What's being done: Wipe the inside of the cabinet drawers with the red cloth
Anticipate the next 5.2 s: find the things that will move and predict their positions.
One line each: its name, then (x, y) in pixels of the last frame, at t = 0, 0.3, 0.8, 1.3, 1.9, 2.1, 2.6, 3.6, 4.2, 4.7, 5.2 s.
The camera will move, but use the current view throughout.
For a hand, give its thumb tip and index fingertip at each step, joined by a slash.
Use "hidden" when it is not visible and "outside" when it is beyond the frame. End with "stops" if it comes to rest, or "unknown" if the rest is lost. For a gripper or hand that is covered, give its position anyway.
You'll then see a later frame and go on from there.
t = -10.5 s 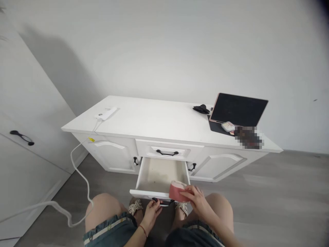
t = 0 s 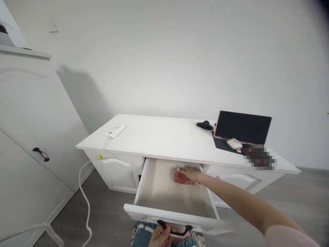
red patterned cloth: (182, 177) (183, 199) (193, 177) (190, 187) (138, 180) (141, 183) (189, 191) (149, 194) (190, 186) (217, 197) (203, 211)
white drawer with black handle: (175, 220) (175, 220) (175, 209) (172, 188) (174, 189) (174, 190) (174, 187) (174, 187) (172, 185) (172, 170) (173, 167)
left hand: (168, 225)/(166, 230) (169, 225)/(166, 228) (169, 214)/(168, 216) (170, 193)/(168, 194) (168, 177)/(169, 174) (169, 180)/(171, 176) (171, 196)/(168, 194) (137, 210)/(132, 209) (171, 191)/(169, 190) (171, 174)/(169, 176) (172, 168)/(169, 173)
right hand: (187, 184)/(180, 173) (196, 203)/(183, 195) (205, 187)/(191, 171) (210, 194)/(196, 185) (144, 188)/(136, 182) (145, 192)/(139, 184) (198, 201)/(191, 194) (147, 191)/(148, 192) (192, 186)/(188, 179) (220, 198)/(222, 193) (204, 214)/(200, 215)

